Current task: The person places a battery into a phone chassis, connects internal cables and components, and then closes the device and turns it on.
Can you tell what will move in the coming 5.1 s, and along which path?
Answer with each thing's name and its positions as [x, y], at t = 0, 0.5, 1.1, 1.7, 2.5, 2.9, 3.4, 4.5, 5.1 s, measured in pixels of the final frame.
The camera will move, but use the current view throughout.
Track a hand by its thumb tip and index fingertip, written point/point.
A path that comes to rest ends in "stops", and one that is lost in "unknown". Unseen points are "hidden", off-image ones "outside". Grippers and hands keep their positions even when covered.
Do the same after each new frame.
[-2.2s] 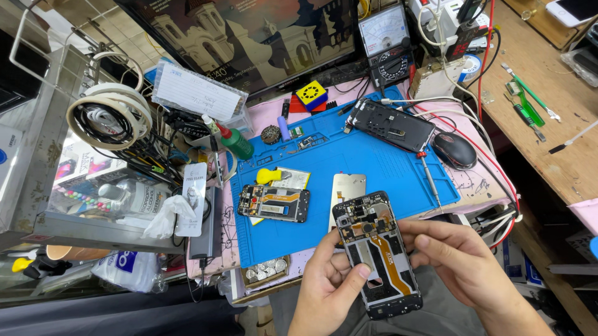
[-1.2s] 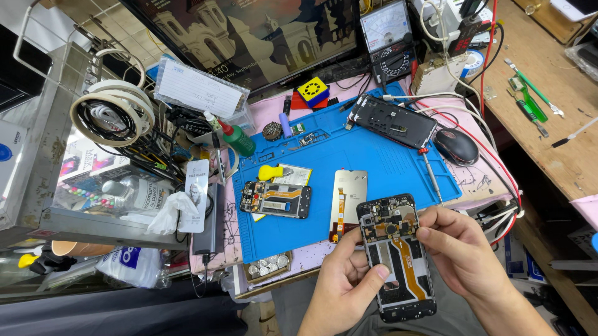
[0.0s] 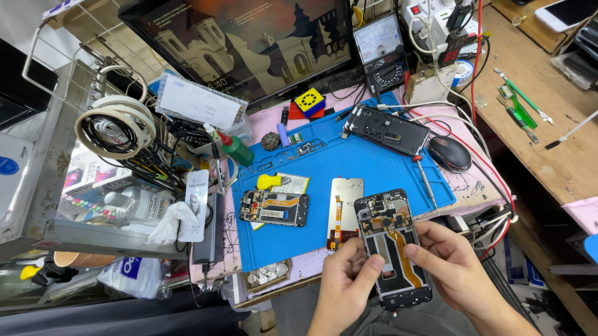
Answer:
phone chassis with orange flex cable: [392, 249] [395, 250] [396, 259] [384, 278] [389, 274] [387, 251] [392, 246] [405, 236] [412, 237]
phone display panel: [345, 212] [345, 212] [345, 212] [345, 212] [345, 212] [345, 212] [345, 212] [343, 200] [339, 212]
left hand: [381, 257]/[384, 245] [392, 268]/[395, 247] [333, 244]/[345, 244] [352, 231]/[352, 231] [355, 232]/[350, 218] [373, 258]/[372, 243] [360, 248]/[359, 232] [366, 230]/[320, 189] [328, 216]/[328, 202]
right hand: [410, 250]/[397, 233] [414, 250]/[402, 232] [410, 258]/[400, 242] [397, 276]/[388, 259] [401, 268]/[388, 253] [400, 257]/[406, 211] [390, 279]/[385, 230] [444, 241]/[380, 222] [453, 246]/[389, 221]

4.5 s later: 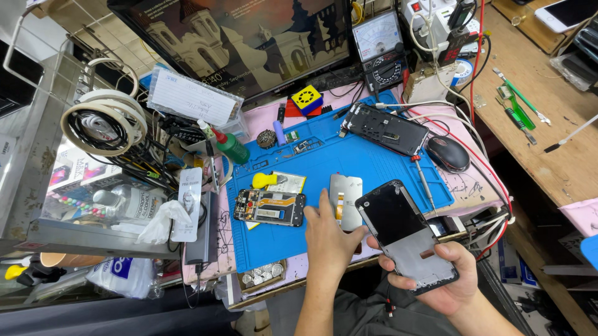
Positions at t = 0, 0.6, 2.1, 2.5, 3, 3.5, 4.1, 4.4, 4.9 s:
phone chassis with orange flex cable: [406, 237] [413, 239] [395, 220] [389, 226] [366, 252] [366, 257] [362, 256] [360, 247] [358, 255]
phone display panel: [347, 202] [341, 213] [336, 242] [362, 253] [350, 242] [349, 240] [356, 252] hidden hidden
left hand: [366, 231]/[319, 189] [327, 216]/[327, 202] [363, 259]/[312, 223] [393, 273]/[328, 215] [369, 250]/[324, 209] [377, 255]/[329, 210] [374, 264]/[333, 208] [356, 272]/[331, 208] [344, 282]/[318, 210]
right hand: [445, 244]/[381, 223] [454, 249]/[389, 222] [433, 222]/[379, 208] [424, 239]/[385, 204] [384, 268]/[359, 230] [379, 276]/[355, 234] [366, 292]/[358, 239] [361, 292]/[352, 243] [370, 282]/[384, 247]

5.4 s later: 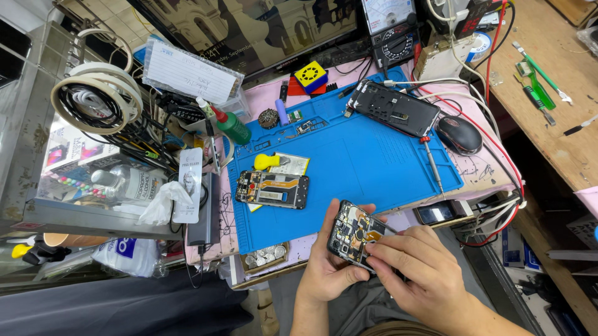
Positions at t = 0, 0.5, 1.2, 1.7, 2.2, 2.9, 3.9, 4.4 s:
phone chassis with orange flex cable: [364, 241] [365, 243] [364, 244] [364, 241] [345, 259] [336, 258] [310, 235] [333, 213]
silver phone battery with yellow edges: [292, 164] [292, 164] [292, 164] [292, 164] [292, 164] [288, 153] [357, 202] [346, 231]
left hand: [365, 278]/[336, 199] [366, 280]/[337, 200] [365, 283]/[336, 201] [368, 267]/[334, 200] [326, 271]/[312, 207] [325, 271]/[307, 209] [280, 241]/[287, 202] [328, 230]/[323, 192]
right hand: [371, 260]/[373, 243] [374, 267]/[366, 245] [376, 278]/[368, 252] [370, 272]/[366, 245] [313, 168]/[309, 148] [298, 150]/[299, 145] [379, 195]/[369, 193] [371, 234]/[363, 222]

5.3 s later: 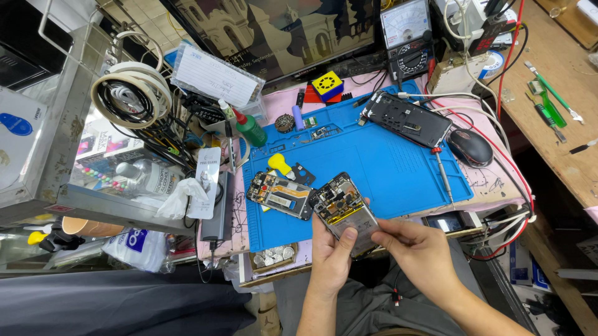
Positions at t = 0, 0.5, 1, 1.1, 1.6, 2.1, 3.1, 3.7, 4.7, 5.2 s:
phone chassis with orange flex cable: [346, 215] [340, 220] [362, 232] [363, 233] [372, 237] [372, 237] [358, 228] [366, 245] [360, 264] [360, 254]
silver phone battery with yellow edges: [355, 230] [349, 234] [367, 246] [369, 249] [376, 253] [376, 253] [363, 233] [374, 248] hidden hidden
precision screwdriver with red cap: [445, 176] [445, 176] [445, 176] [445, 176] [445, 176] [445, 176] [445, 176] [445, 176] [445, 176] [434, 170]
left hand: [353, 226]/[340, 196] [343, 231]/[333, 199] [364, 240]/[354, 211] [367, 243]/[357, 213] [373, 248]/[363, 213] [374, 250]/[366, 214] [363, 235]/[346, 202] [337, 227]/[336, 192] [341, 259]/[343, 240] [333, 237]/[335, 222]
right hand: [378, 235]/[378, 222] [372, 241]/[375, 225] [383, 230]/[377, 203] [383, 227]/[377, 205] [385, 227]/[388, 211] [385, 229]/[386, 213] [373, 248]/[378, 204] [371, 275]/[363, 226] [375, 295]/[370, 250] [437, 186]/[449, 186]

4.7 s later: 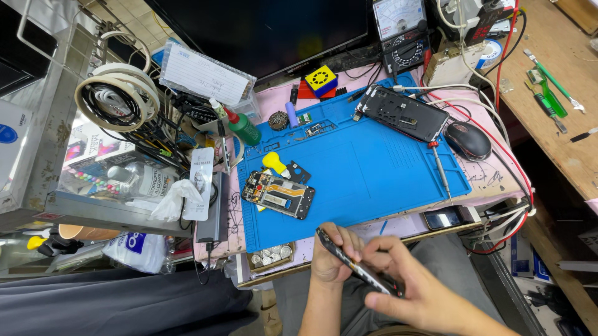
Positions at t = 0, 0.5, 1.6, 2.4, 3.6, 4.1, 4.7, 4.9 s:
phone chassis with orange flex cable: [357, 266] [356, 256] [352, 244] stops
precision screwdriver with red cap: [441, 171] [429, 167] [422, 285] [419, 284] stops
left hand: [337, 261]/[338, 242] [329, 240]/[330, 224] [339, 243]/[337, 229] [337, 243]/[333, 228] stops
right hand: [372, 297]/[366, 251] [433, 184]/[445, 183] [390, 274]/[388, 265] [387, 270]/[384, 263] stops

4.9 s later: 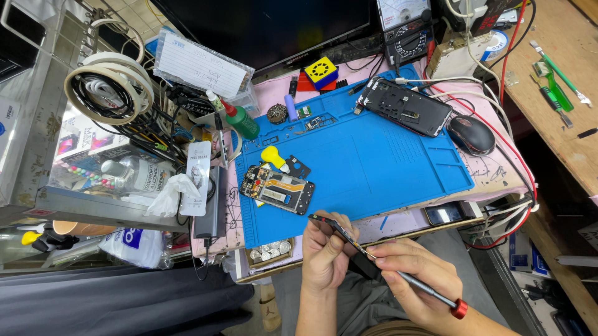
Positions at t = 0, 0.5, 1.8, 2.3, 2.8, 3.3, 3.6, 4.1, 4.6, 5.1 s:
phone chassis with orange flex cable: [350, 243] [350, 243] [351, 201] [353, 166] [368, 157] [367, 161] stops
phone display panel: hidden hidden [351, 201] [353, 166] [368, 157] [367, 161] stops
precision screwdriver with red cap: [419, 284] [418, 283] [427, 150] stops
left hand: [337, 240]/[331, 224] [337, 238]/[331, 223] [342, 182]/[336, 167] [348, 141]/[342, 133] [345, 205]/[347, 203] [377, 277]/[375, 272] [376, 278]/[381, 271] [368, 257]/[365, 255] [372, 262]/[366, 255] [377, 276]/[378, 264]
right hand: [385, 268]/[383, 260] [384, 268]/[382, 258] [422, 158]/[416, 145] [377, 150]/[345, 163] [393, 142]/[353, 146] [393, 147]/[350, 153] [388, 149]/[346, 154] stops

